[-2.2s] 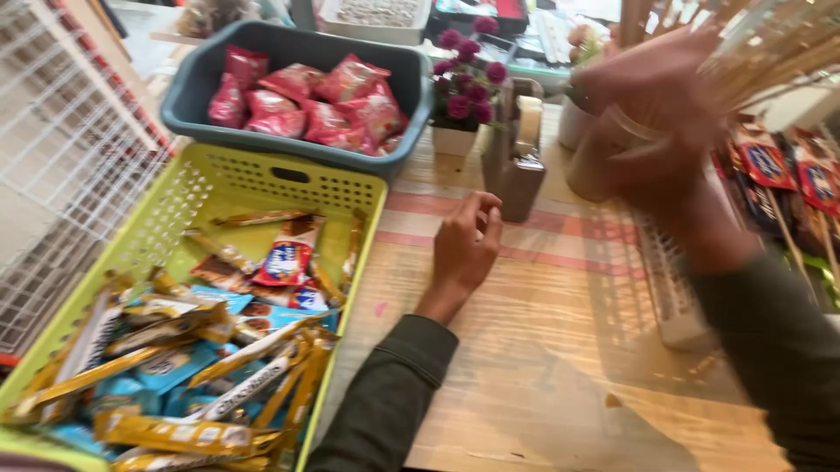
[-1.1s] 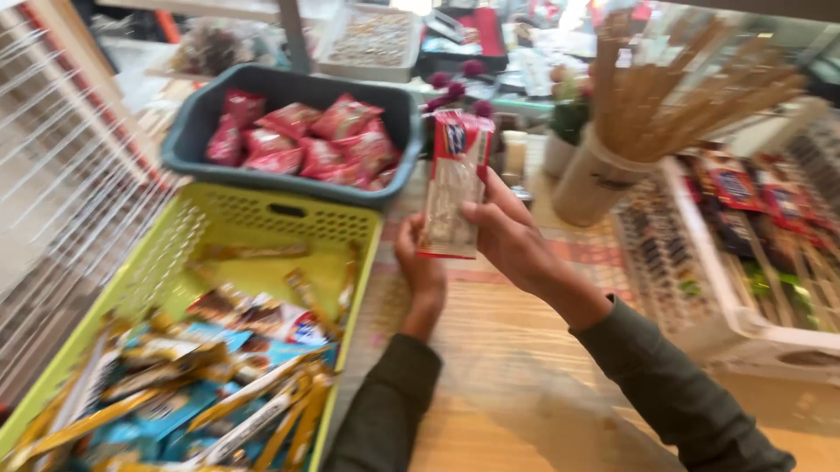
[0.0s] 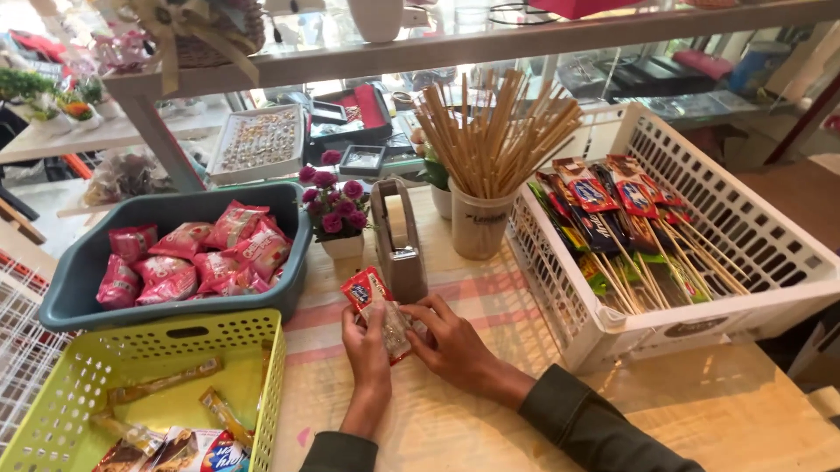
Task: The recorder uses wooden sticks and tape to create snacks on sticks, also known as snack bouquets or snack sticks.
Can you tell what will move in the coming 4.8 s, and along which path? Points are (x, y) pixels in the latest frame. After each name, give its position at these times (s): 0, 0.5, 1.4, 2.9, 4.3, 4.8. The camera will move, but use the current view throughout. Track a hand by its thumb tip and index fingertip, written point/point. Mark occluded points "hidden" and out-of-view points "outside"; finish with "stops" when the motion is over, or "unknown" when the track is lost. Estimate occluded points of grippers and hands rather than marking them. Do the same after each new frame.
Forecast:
red and white snack packet: (378, 312) (378, 313) (379, 321) (373, 322) (390, 374) (390, 374)
wooden skewer: hidden hidden hidden (491, 369) (492, 342) (496, 354)
left hand: (373, 304)/(369, 298) (377, 304)/(374, 298) (376, 307)/(375, 304) (350, 312)/(361, 309) outside unknown
right hand: (408, 337)/(404, 310) (408, 341)/(400, 314) (483, 99)/(467, 93) (560, 434)/(563, 423) (554, 439)/(531, 420) (545, 442)/(524, 423)

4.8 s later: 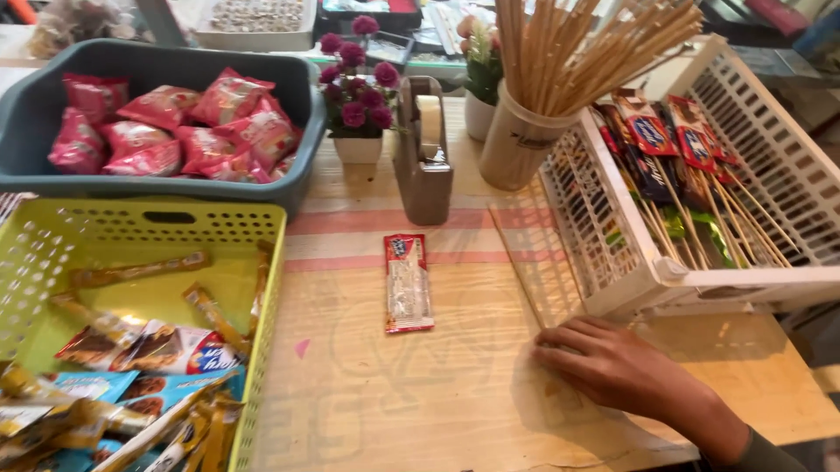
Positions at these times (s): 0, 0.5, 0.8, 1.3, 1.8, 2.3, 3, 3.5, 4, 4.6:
red and white snack packet: (407, 283) (407, 283) (416, 275) (384, 236) (382, 256) (393, 294) (388, 288) stops
wooden skewer: (520, 275) (517, 269) (522, 284) (584, 329) (521, 305) (538, 240) (484, 200) (534, 208) (568, 329) (520, 298)
strip of clear tape: hidden hidden hidden hidden hidden hidden hidden hidden (434, 183) (435, 212)
right hand: (557, 369)/(539, 348) (564, 365)/(533, 344) (563, 356)/(533, 343) (604, 299)/(616, 285) (468, 197)/(472, 178) (500, 130)/(489, 114) (429, 122)/(435, 142) (446, 115)/(446, 128) (447, 213)/(445, 226) (441, 227)/(440, 244)

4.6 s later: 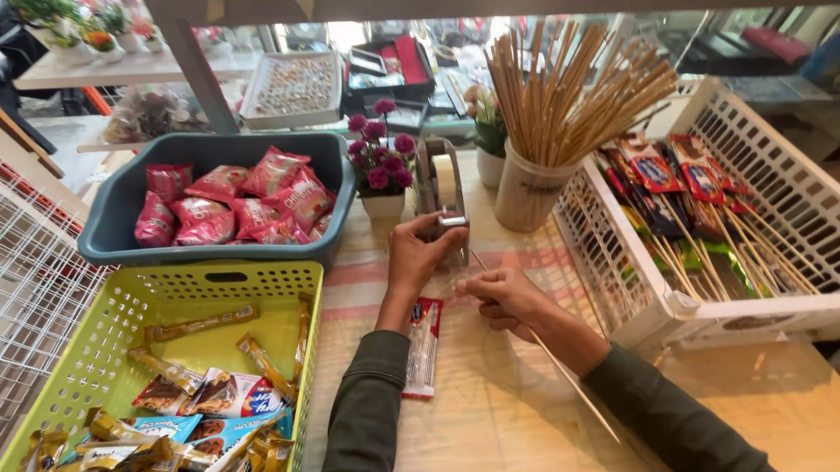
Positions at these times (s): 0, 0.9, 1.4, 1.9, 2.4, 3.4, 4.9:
wooden skewer: (546, 349) (538, 385) (651, 235) (595, 271) (590, 205) (533, 180) (538, 189)
strip of clear tape: (459, 271) (448, 215) (471, 149) (509, 177) (511, 158) (524, 215) (547, 209)
left hand: (465, 236)/(452, 220) (417, 161)/(420, 168) (463, 145)/(470, 136) (514, 188)/(512, 175) (507, 174)/(500, 140) (523, 221)/(501, 197) (546, 219)/(530, 182)
right hand: (465, 285)/(466, 300) (464, 318)/(471, 247) (601, 177)/(592, 143) (521, 188)/(517, 173) (532, 159)/(536, 148) (539, 185)/(544, 166) (530, 206)/(549, 167)

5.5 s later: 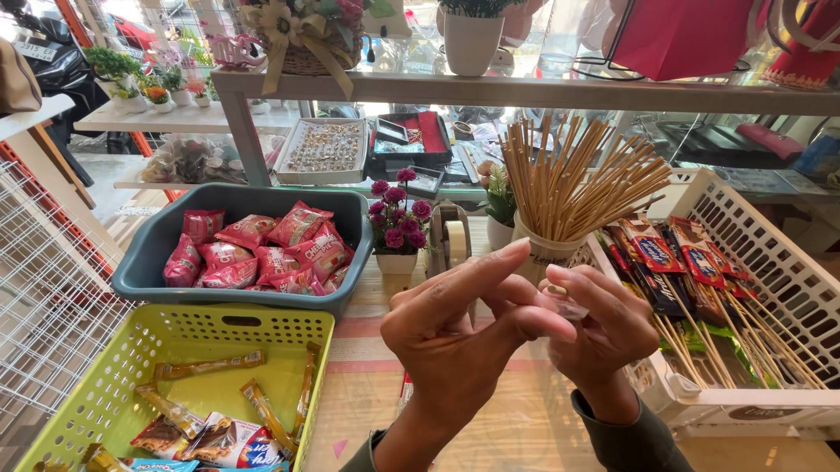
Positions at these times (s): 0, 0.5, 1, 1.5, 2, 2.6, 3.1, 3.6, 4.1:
wooden skewer: (555, 290) (556, 294) (557, 300) (551, 285) (522, 275) (462, 265) (491, 294) (499, 299) (466, 294)
strip of clear tape: (564, 305) (561, 305) (564, 313) (552, 288) (494, 247) hidden hidden hidden hidden
left hand: (561, 320)/(519, 239) (551, 307)/(515, 245) (551, 305)/(516, 248) (547, 297)/(527, 255) (494, 257)/(476, 233) (419, 212)/(411, 200) (419, 208)/(413, 199) (428, 212)/(424, 201) (378, 198)/(372, 187)
right hand: (547, 297)/(565, 265) (555, 306)/(563, 269) (558, 314)/(566, 274) (558, 292)/(563, 271) (561, 286)/(556, 253) (476, 314)/(465, 310) (479, 293)/(476, 301) (489, 292)/(493, 299) (495, 307)/(509, 302)

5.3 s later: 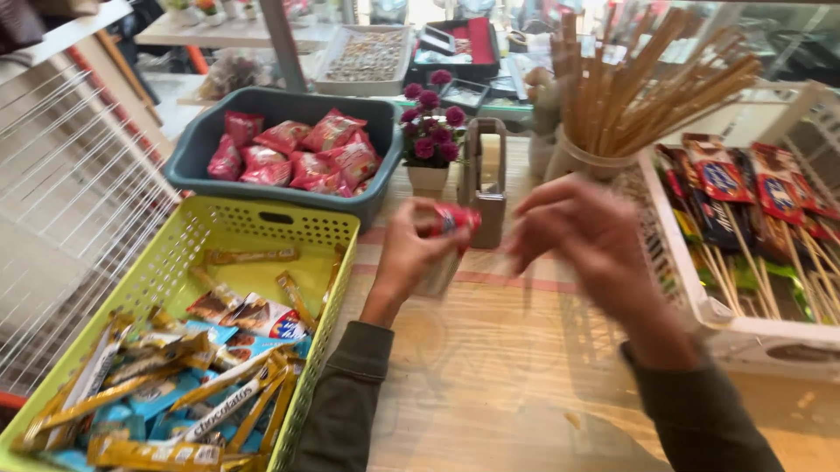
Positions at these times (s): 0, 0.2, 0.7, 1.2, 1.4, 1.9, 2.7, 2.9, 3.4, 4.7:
red and white snack packet: (446, 246) (462, 216) (495, 165) (513, 155) (517, 157) (522, 153) (545, 146) (554, 150) (553, 158) (539, 149)
wooden skewer: (528, 256) (496, 215) (528, 239) (531, 231) (532, 229) (529, 225) (535, 220) (538, 221) (549, 222) (535, 233)
left hand: (466, 247)/(444, 231) (472, 193)/(465, 182) (485, 131)/(497, 134) (452, 139)/(511, 110) (452, 141)/(517, 102) (492, 120)/(515, 131) (534, 128)/(552, 130) (539, 130)/(556, 129) (538, 137)/(557, 134) (488, 106)/(504, 90)
right hand: (540, 215)/(525, 212) (510, 263)/(498, 260) (532, 282)/(522, 281) (534, 276)/(523, 272) (534, 274)/(523, 270) (532, 273)/(522, 270) (539, 264)/(523, 272) (543, 261)/(524, 269) (558, 251)/(541, 254) (525, 205)/(516, 188)

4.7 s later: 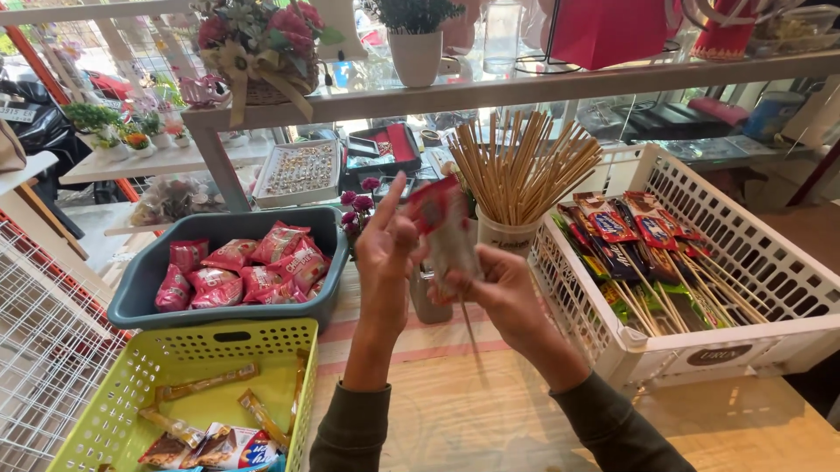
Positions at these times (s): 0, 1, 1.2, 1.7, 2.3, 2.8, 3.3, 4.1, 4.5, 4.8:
red and white snack packet: (446, 239) (494, 233) (508, 261) (528, 275) (536, 229) (734, 253) (613, 231) (550, 250) stops
wooden skewer: (462, 304) (468, 297) (483, 337) (498, 332) (511, 291) (598, 283) (645, 278) (639, 292) hidden hidden
left hand: (401, 212)/(412, 197) (470, 281)/(472, 250) (486, 309)/(490, 285) (509, 318)/(496, 303) (522, 278)/(509, 260) (702, 439)/(724, 376) outside (601, 367)/(587, 365) (420, 298)/(419, 317) (387, 297)/(400, 315)
right hand: (449, 282)/(440, 268) (481, 257)/(480, 241) (500, 244)/(501, 224) (546, 228)/(527, 239) (564, 322)/(533, 267) (821, 293)/(812, 263) (641, 215)/(648, 212) (632, 180)/(651, 164) (352, 346)/(339, 339) outside

